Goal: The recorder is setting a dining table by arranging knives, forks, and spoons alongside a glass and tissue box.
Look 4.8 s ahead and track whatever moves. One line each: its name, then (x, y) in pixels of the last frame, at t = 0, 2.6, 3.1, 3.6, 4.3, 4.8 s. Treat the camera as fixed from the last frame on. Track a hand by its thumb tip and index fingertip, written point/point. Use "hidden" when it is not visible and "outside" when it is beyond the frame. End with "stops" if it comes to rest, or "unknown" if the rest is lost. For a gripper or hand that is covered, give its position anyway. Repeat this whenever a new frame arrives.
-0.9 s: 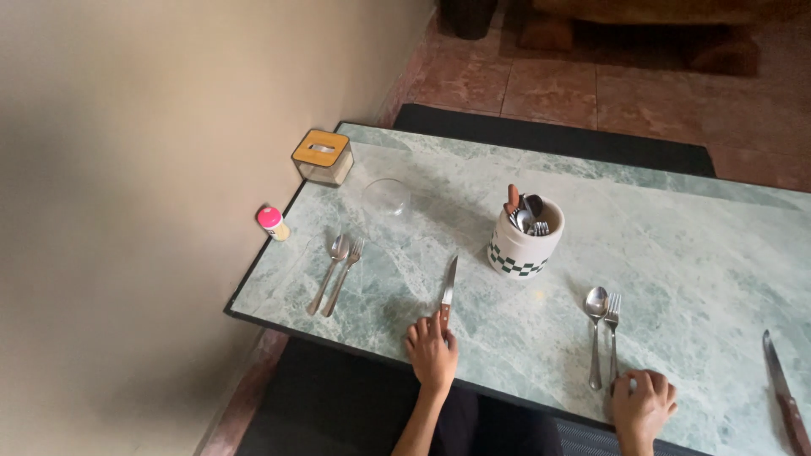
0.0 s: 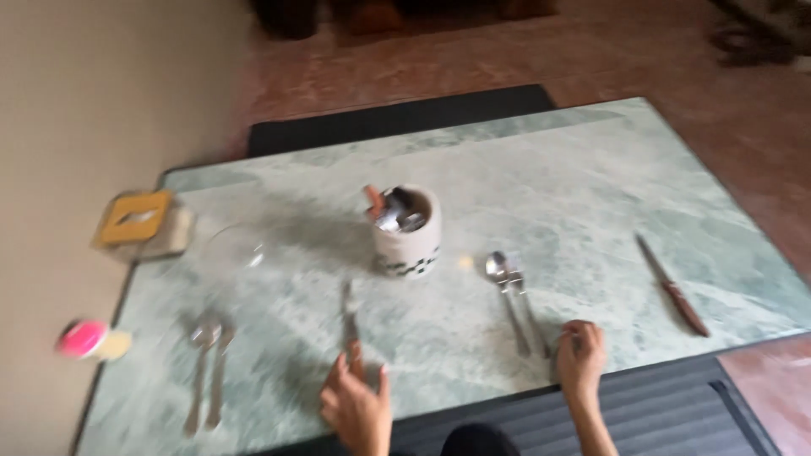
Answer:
left hand: (384, 369)/(339, 356) outside outside outside outside (306, 96)/(316, 109)

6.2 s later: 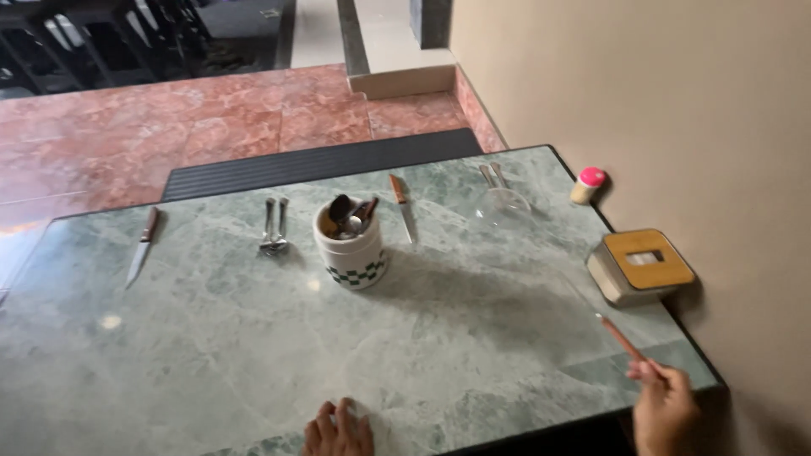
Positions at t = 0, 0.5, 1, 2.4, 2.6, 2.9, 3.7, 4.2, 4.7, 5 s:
wooden-handled knife: (604, 320) (586, 322) (584, 349) hidden hidden hidden (535, 340) stops
metal spoon: hidden hidden hidden hidden hidden hidden (437, 338) (414, 363) (416, 349) (415, 352)
metal fork: hidden hidden hidden hidden hidden hidden (444, 350) (422, 366) (431, 342) (432, 341)
left hand: (360, 416)/(345, 402) (362, 419)/(346, 401) (362, 445)/(345, 423) unknown
right hand: (643, 361)/(643, 365) (603, 359)/(614, 352) (600, 394)/(605, 370) (343, 261)/(346, 259) (335, 309)/(338, 305) (336, 272)/(339, 267) (476, 284)/(477, 278) (437, 335)/(441, 325) (424, 361)/(432, 361) (433, 356)/(441, 360)

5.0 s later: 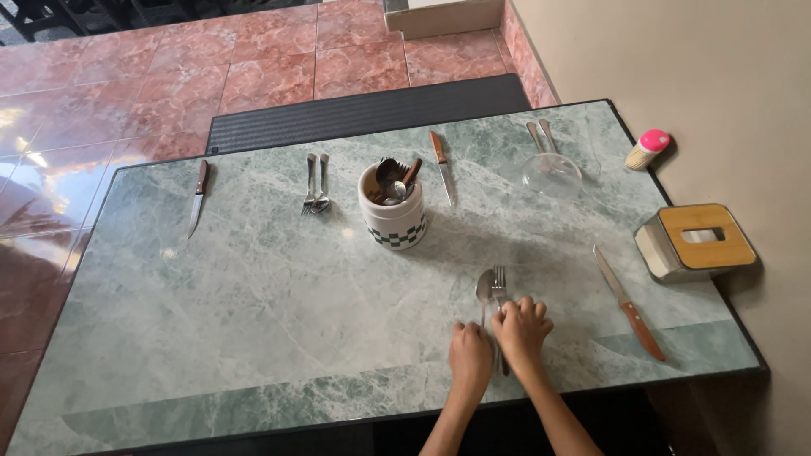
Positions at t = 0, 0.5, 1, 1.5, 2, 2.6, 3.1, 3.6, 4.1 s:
metal spoon: (484, 310) (478, 308) (471, 309) (478, 310) (483, 330) (483, 330) (483, 330) (479, 327) (479, 324)
metal fork: (501, 300) (496, 295) (486, 301) (492, 303) (499, 328) (499, 328) (499, 328) (496, 329) (510, 340)
left hand: (482, 330)/(479, 332) (480, 327)/(475, 328) (479, 322)/(468, 326) (485, 323)/(475, 327) (481, 355)/(477, 348) (486, 356)/(484, 351) (487, 355)/(483, 345) (486, 359)/(480, 331) (491, 355)/(481, 329)
right hand: (499, 315)/(506, 318) (493, 311)/(499, 311) (486, 320)/(493, 310) (490, 321)/(499, 309) (624, 336)/(641, 319) (619, 339)/(630, 325) (604, 342)/(623, 321) (501, 375)/(500, 347) (516, 369)/(516, 343)

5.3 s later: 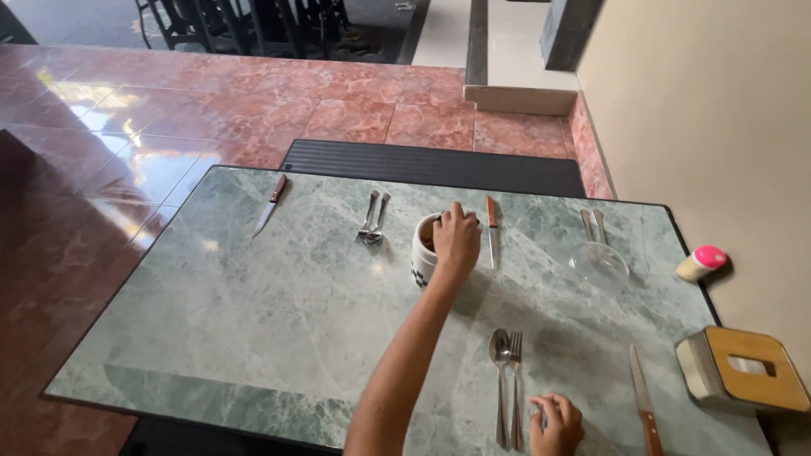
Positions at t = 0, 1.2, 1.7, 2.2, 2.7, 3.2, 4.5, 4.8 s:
dark wooden-handled knife: hidden (361, 365) (350, 356) (348, 355) (352, 353) hidden hidden (330, 344)
metal fork: hidden hidden hidden hidden hidden hidden (399, 237) outside
metal spoon: hidden hidden hidden hidden hidden hidden (399, 241) outside
left hand: (480, 227)/(473, 213) (343, 404)/(340, 401) (343, 403)/(339, 409) (349, 407)/(338, 394) (350, 406)/(341, 391) (379, 315)/(370, 299) (382, 229)/(377, 231) (371, 432)/(368, 433)
right hand: (537, 411)/(534, 399) (551, 411)/(546, 406) (552, 409)/(548, 408) (545, 410)/(541, 407) (541, 407)/(537, 404) (537, 417)/(535, 408) (522, 412)/(522, 401) (425, 447)/(419, 415)

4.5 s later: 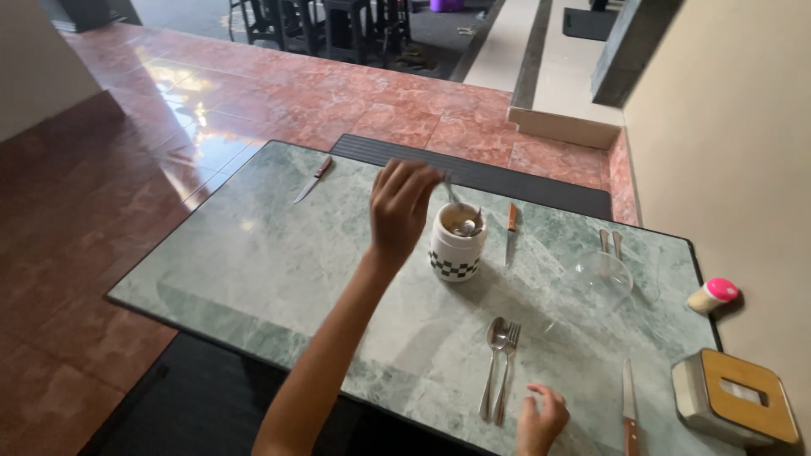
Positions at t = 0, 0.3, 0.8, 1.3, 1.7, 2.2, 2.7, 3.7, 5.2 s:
metal fork: (450, 194) (402, 399) (314, 340) (257, 302) (224, 280) (223, 256) (226, 257) (216, 253) (216, 253)
metal spoon: (450, 194) (370, 423) (358, 360) (236, 302) (218, 276) (227, 279) (219, 277) (222, 259) (146, 211)
left hand: (438, 184)/(435, 183) (401, 352)/(399, 351) (359, 372)/(349, 355) (302, 355)/(300, 351) (230, 297)/(225, 293) (226, 272)/(223, 269) (227, 271)/(224, 270) (280, 323)/(273, 311) (217, 269)/(209, 260)
right hand: (524, 401)/(526, 391) (433, 405)/(431, 379) (401, 384)/(390, 384) (308, 334)/(300, 341) (287, 309)/(285, 320) (287, 318)/(285, 328) (280, 322)/(286, 330) (286, 306)/(286, 318) (276, 299)/(274, 308)

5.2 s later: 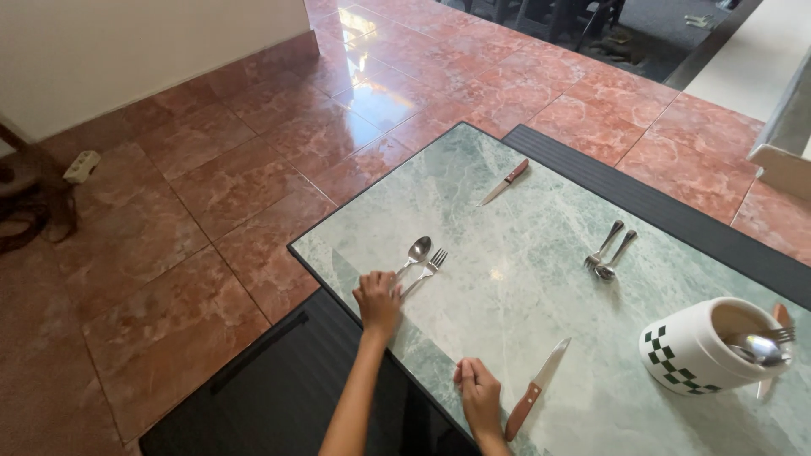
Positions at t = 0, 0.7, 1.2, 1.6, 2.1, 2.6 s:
metal spoon: (403, 267) (408, 268) (417, 272) (456, 299) stops
left hand: (401, 287)/(395, 275) (408, 290)/(401, 288) (406, 291)/(398, 284) (404, 300)/(387, 284) (433, 342)/(420, 324) (470, 350)/(457, 328)
right hand: (465, 360)/(457, 366) (467, 359)/(459, 368) (468, 365)/(461, 374) (506, 384)/(500, 383) outside (794, 336)/outside

